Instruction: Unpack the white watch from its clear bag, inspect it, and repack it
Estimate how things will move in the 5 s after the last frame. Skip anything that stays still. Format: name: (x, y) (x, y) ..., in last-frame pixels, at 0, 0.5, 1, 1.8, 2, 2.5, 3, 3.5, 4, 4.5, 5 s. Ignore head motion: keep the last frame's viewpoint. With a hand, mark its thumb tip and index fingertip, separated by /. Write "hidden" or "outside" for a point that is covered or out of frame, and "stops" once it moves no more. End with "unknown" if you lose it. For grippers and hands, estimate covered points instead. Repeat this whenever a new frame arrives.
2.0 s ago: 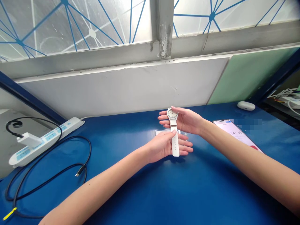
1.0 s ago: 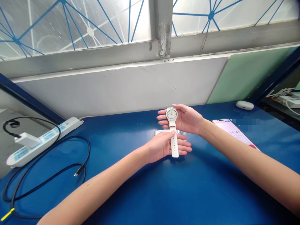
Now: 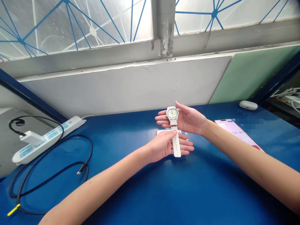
white wristwatch: (174, 126) (174, 124) (178, 125) (174, 122) (175, 123) (174, 122) (175, 123) (176, 125) (176, 124) (175, 122) (180, 115)
left hand: (178, 130)/(188, 139) (177, 129)/(187, 136) (181, 129)/(185, 133) (183, 128)/(187, 136) (186, 130)/(191, 136) (183, 130)/(188, 134) (186, 133)/(191, 136) (185, 134)/(192, 136) (182, 131)/(190, 136) (181, 129)/(189, 134) (171, 121)/(190, 134)
right hand: (174, 103)/(160, 114) (174, 105)/(160, 108) (173, 102)/(170, 109) (172, 104)/(160, 110) (172, 106)/(160, 111) (174, 104)/(161, 110) (170, 105)/(160, 113) (168, 111)/(162, 113) (176, 99)/(163, 108) (177, 97)/(161, 107) (180, 97)/(169, 100)

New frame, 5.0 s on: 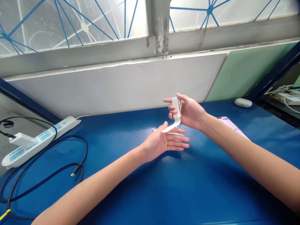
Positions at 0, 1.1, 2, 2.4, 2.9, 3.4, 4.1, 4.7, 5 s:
white wristwatch: (176, 114) (171, 120) (171, 122) (169, 122) (162, 113) (174, 130) (186, 129) (182, 132) (180, 134)
clear plastic bag with white label: (171, 132) (171, 132) (171, 132) (171, 132) (171, 132) (173, 137) (172, 135) stops
left hand: (168, 120)/(186, 133) (181, 130)/(183, 136) (175, 127)/(184, 135) (174, 125)/(182, 133) (167, 118)/(167, 122) (174, 139)/(173, 124) (174, 144)/(170, 129) stops
right hand: (176, 95)/(165, 98) (165, 107)/(165, 115) (169, 97)/(155, 110) (169, 98)/(157, 110) (163, 109)/(156, 108) (184, 134)/(175, 128) (193, 132)/(188, 129) (187, 136)/(182, 132) (183, 138)/(178, 133)

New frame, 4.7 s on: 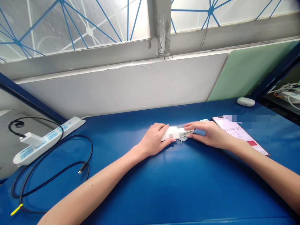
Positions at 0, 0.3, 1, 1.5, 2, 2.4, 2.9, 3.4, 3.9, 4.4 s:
right hand: (190, 135)/(184, 131) (185, 136)/(181, 132) (188, 137)/(179, 135) (188, 139)/(180, 136) (186, 144)/(178, 134) (189, 132)/(185, 131) (185, 142)/(178, 133) (185, 138)/(175, 135) (183, 142)/(174, 134) (183, 148)/(174, 131)

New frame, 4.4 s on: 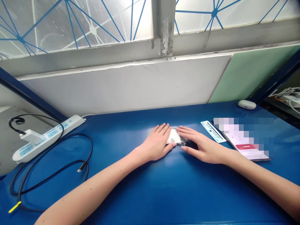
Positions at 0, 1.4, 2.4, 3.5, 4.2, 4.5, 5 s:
white wristwatch: hidden hidden hidden (185, 134) (180, 139) stops
clear plastic bag with white label: (174, 137) (174, 136) (177, 137) (185, 136) (181, 141) stops
left hand: (177, 145)/(172, 128) (176, 144)/(172, 129) (177, 144)/(176, 130) (177, 151)/(171, 118) (179, 157)/(176, 128) stops
right hand: (183, 149)/(175, 132) (183, 147)/(174, 135) (187, 136)/(177, 130) (192, 122)/(187, 124) (187, 138)/(180, 126) (190, 150)/(182, 123) (189, 154)/(183, 125)

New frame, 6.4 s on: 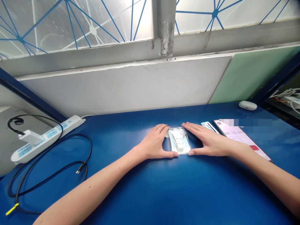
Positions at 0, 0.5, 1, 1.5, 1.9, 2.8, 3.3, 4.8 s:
left hand: (179, 158)/(173, 128) (178, 159)/(173, 129) (179, 161)/(173, 128) (172, 147)/(174, 128) (176, 150)/(172, 130) (175, 151)/(172, 129) (173, 151)/(169, 127) (172, 149)/(169, 131)
right hand: (192, 154)/(183, 125) (192, 153)/(183, 125) (191, 152)/(182, 125) (189, 141)/(184, 130) (190, 142)/(186, 139) (194, 147)/(186, 127) (194, 147)/(186, 125) (192, 146)/(184, 125)

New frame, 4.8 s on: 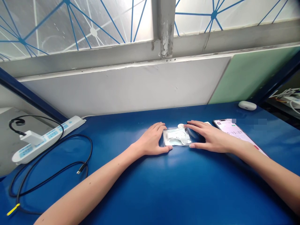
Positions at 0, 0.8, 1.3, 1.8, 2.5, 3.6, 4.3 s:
clear plastic bag with white label: (177, 137) (180, 130) (180, 134) (179, 137) stops
left hand: (172, 149)/(169, 131) (172, 145)/(169, 122) (171, 147)/(170, 119) (172, 147)/(169, 130) stops
right hand: (192, 146)/(184, 125) (193, 127)/(191, 127) (190, 129)/(188, 129) (191, 136)/(185, 129) (191, 145)/(184, 127) (190, 145)/(183, 126) (189, 143)/(184, 126)

